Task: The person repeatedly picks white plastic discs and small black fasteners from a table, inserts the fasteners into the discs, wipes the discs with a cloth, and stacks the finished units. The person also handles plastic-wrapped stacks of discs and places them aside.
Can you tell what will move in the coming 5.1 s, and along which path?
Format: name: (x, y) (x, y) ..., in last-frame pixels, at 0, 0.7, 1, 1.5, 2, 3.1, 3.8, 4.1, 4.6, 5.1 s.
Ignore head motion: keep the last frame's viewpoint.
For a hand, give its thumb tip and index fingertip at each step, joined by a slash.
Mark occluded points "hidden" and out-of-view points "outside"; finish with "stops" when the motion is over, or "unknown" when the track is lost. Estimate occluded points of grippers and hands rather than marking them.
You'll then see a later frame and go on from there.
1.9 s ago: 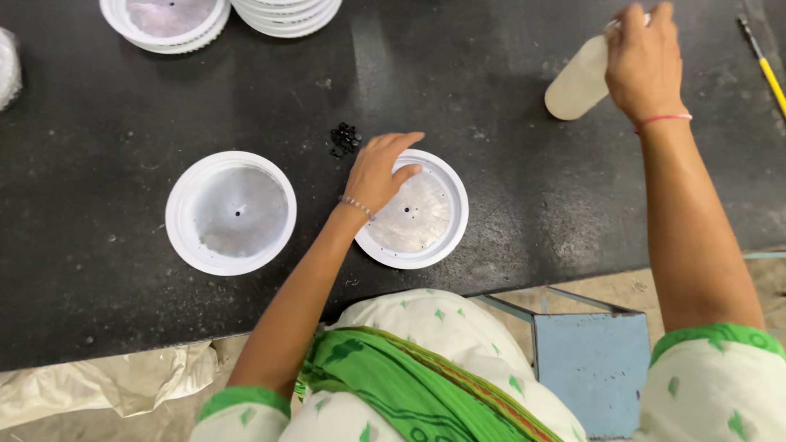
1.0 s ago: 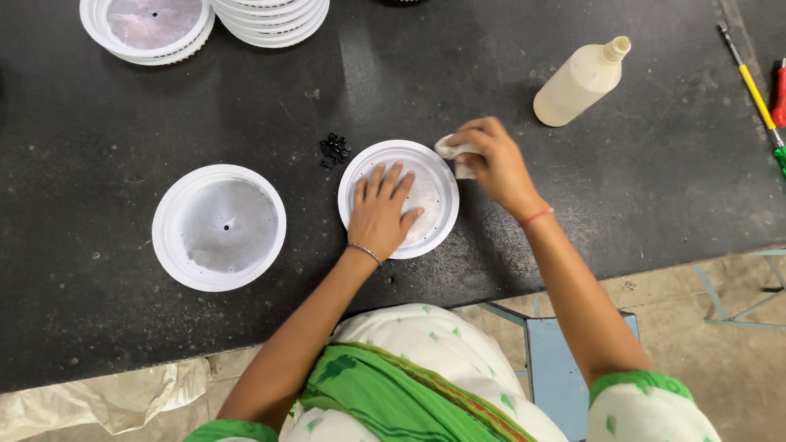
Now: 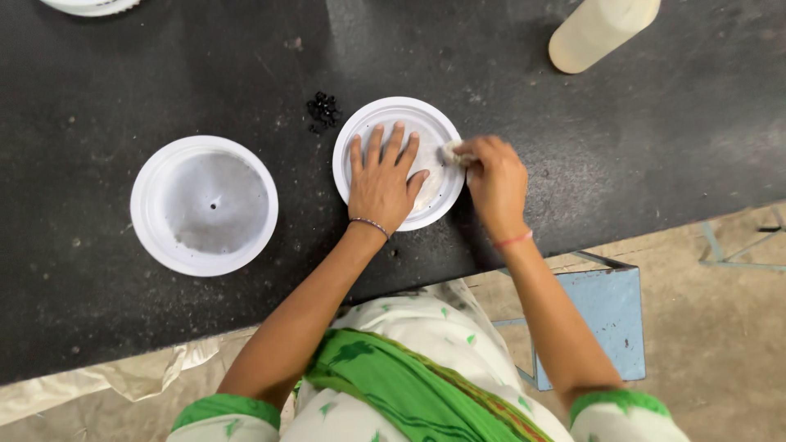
crumpled off-white cloth: (456, 155) (419, 244) (476, 139) (328, 154) (408, 195) (323, 168) (465, 198) (508, 109) (507, 78) (507, 78)
white plastic disc with metal inner face: (399, 163) (394, 154) (396, 152) (399, 151) (398, 156) (400, 154) (397, 155) (393, 160) (394, 180) (341, 212)
left hand: (426, 173)/(415, 135) (406, 151)/(399, 111) (359, 189)/(328, 164) (373, 202)/(350, 168) (357, 209)/(341, 174) (372, 197)/(356, 182) (348, 206)/(337, 178) (350, 200)/(327, 168) (367, 222)/(383, 210) (308, 236)/(304, 222)
right hand: (471, 170)/(460, 156) (429, 243)/(417, 228) (480, 135)/(477, 116) (360, 157)/(335, 155) (434, 191)/(408, 200) (347, 161)/(327, 157) (491, 180)/(461, 190) (520, 108)/(510, 96) (439, 71)/(430, 54) (338, 110)/(331, 97)

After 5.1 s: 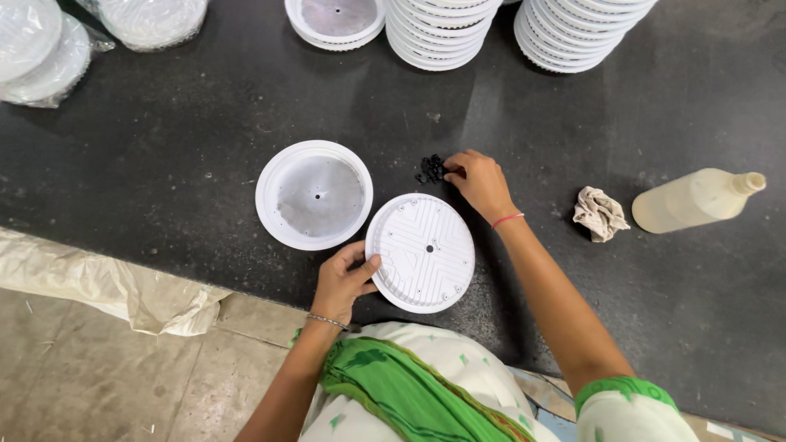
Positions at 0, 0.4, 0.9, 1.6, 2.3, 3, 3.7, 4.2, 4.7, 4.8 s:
white plastic disc with metal inner face: (421, 252) (429, 252) (432, 252) (421, 108) outside (342, 16) stops
white plastic disc with metal inner face: (314, 195) (314, 195) (314, 195) (314, 195) (314, 195) (314, 195) (324, 191) stops
small black fastener: (445, 171) (452, 177) (445, 246) (517, 240) (526, 264) (515, 256) (466, 225) (348, 191) (342, 187) (343, 187)
left hand: (379, 259)/(379, 247) (383, 254)/(383, 242) (394, 258)/(387, 242) (382, 156)/(390, 133) (345, 32)/(353, 30) (266, 121)/(270, 96) (301, 228)/(311, 219) (293, 197)/(304, 195) (304, 199)/(311, 188) (305, 199)/(311, 188)
right hand: (448, 177)/(448, 165) (454, 181)/(453, 173) (452, 255)/(449, 244) (522, 246)/(525, 242) (529, 272)/(534, 267) (518, 258)/(523, 261) (468, 233)/(472, 223) (350, 199)/(350, 187) (346, 193)/(346, 181) (345, 192)/(346, 180)

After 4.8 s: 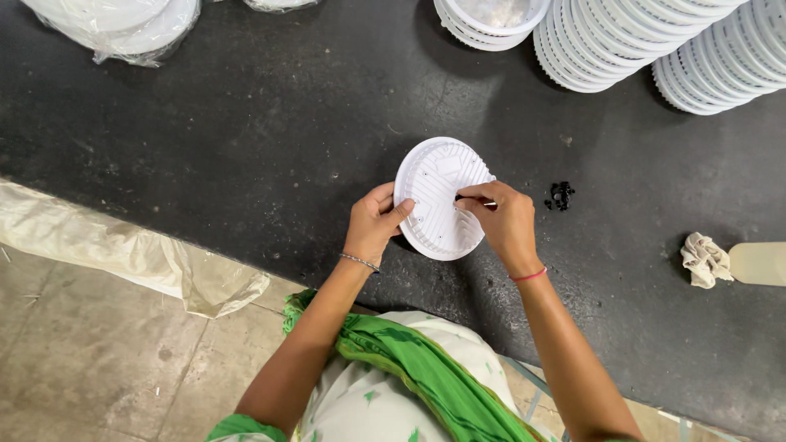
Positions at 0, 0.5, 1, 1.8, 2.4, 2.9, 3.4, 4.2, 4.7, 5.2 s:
crumpled off-white cloth: (705, 259) (705, 259) (705, 259) (705, 259) (703, 255) (579, 190) (490, 264) (496, 236) (434, 190) (492, 266)
white plastic disc with metal inner face: (446, 199) (449, 198) (450, 196) (471, 196) (455, 238) (455, 232) (444, 233) stops
left hand: (412, 202)/(409, 186) (417, 202)/(414, 186) (418, 201)/(415, 183) (426, 203)/(427, 179) (380, 232)/(399, 224) (436, 244)/(442, 223) (450, 238)/(451, 209) (457, 240)/(456, 213) stops
right hand: (461, 202)/(463, 190) (463, 203)/(467, 191) (481, 194)/(495, 145) (476, 218)/(517, 144) (681, 253)/(695, 240) (579, 204)/(582, 188) (496, 273)/(488, 265) (505, 250)/(494, 240) (450, 188)/(429, 188) (506, 275)/(498, 266)

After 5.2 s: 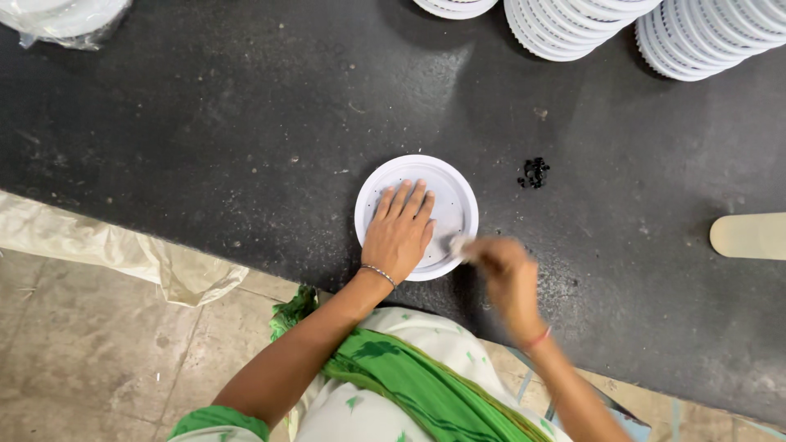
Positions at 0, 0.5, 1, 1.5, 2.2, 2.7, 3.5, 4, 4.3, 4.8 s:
crumpled off-white cloth: (462, 248) (467, 186) (341, 232) (345, 191) (343, 190) (355, 170) (340, 204) (341, 226) (336, 232) (432, 283)
white plastic disc with metal inner face: (416, 217) (420, 212) (427, 212) (426, 212) (430, 211) (430, 211) (430, 208) (420, 207) (427, 198) (426, 200)
left hand: (433, 223)/(430, 193) (458, 242)/(453, 208) (458, 246)/(457, 210) (462, 245)/(457, 212) (463, 244)/(459, 211) (464, 247)/(462, 214) (462, 242)/(463, 208) (339, 223)/(340, 214) (377, 170)/(378, 147) (376, 169)/(384, 150)
right hand: (479, 256)/(471, 247) (475, 181)/(473, 165) (372, 228)/(361, 230) (379, 198)/(363, 190) (375, 189)/(366, 186) (392, 180)/(385, 173) (380, 219)/(364, 210) (364, 225)/(355, 222) (363, 225)/(353, 221) (445, 273)/(436, 274)

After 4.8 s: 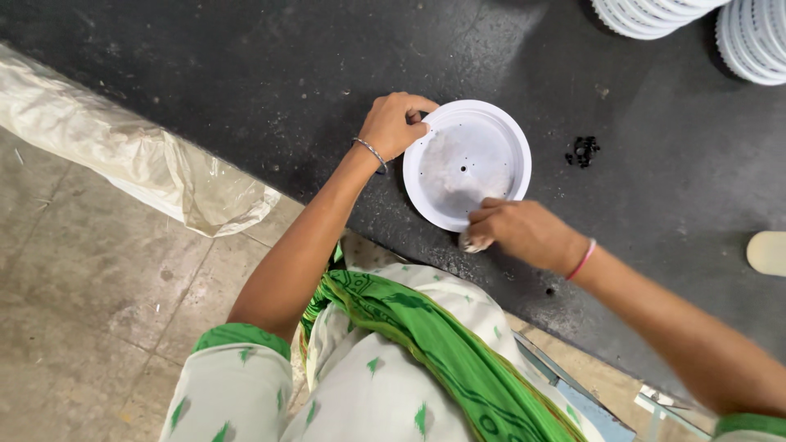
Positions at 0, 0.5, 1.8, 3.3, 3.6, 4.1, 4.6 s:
crumpled off-white cloth: (473, 241) (550, 131) (500, 230) (704, 256) stops
white plastic disc with metal inner face: (467, 167) (462, 158) (462, 161) (452, 141) (465, 143) (473, 146) (583, 72)
small black fastener: hidden hidden hidden (456, 138) (469, 141) (484, 144) hidden
small black fastener: hidden hidden hidden (569, 159) (511, 145) (471, 160) (504, 142)
left hand: (423, 126)/(436, 108) (474, 155)/(476, 127) (482, 174)/(481, 144) (402, 114)/(402, 111) (409, 117)/(411, 118) (427, 132)/(434, 126) (524, 111)/(534, 88)
right hand: (479, 240)/(469, 240) (564, 133)/(554, 126) (508, 228)/(501, 219) (583, 166)/(590, 160) (530, 154)/(532, 140) (555, 157)/(557, 149) (550, 199)/(554, 194)

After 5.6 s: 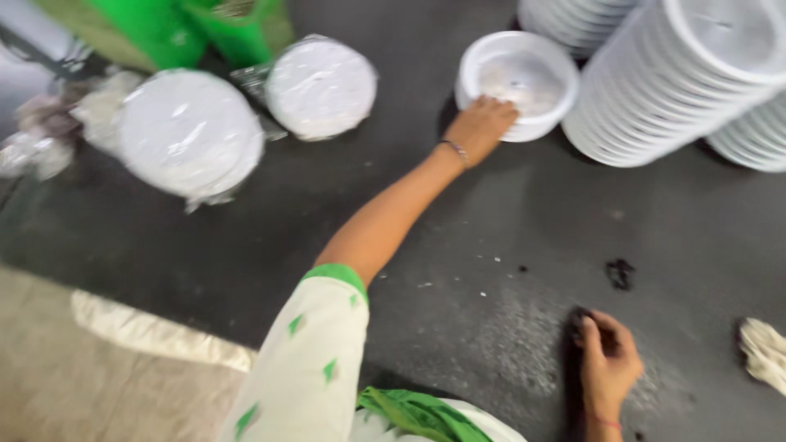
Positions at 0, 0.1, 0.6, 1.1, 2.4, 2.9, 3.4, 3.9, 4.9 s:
white ribbed plastic disc: (322, 88) (322, 88) (322, 87) (370, 153) (492, 309) (498, 307) (485, 303) (519, 267) (551, 271)
clear plastic bag: (316, 88) (316, 88) (315, 86) (360, 148) (482, 306) (502, 308) (445, 289) (444, 319) hidden
left hand: (505, 124)/(516, 118) (497, 126)/(526, 106) (360, 122)/(356, 97) (391, 180)/(383, 179) (549, 312)/(538, 313) (452, 246)/(438, 234) (397, 233)/(402, 236) (428, 335)/(430, 309) (297, 306)/(279, 305)
right hand: (589, 322)/(593, 315) (591, 322)/(594, 314) (585, 320)/(589, 314) (510, 273)/(512, 259) (546, 315)/(557, 280) (574, 318)/(573, 305) (549, 310)/(547, 310) (574, 297)/(569, 296) (610, 309)/(598, 302)

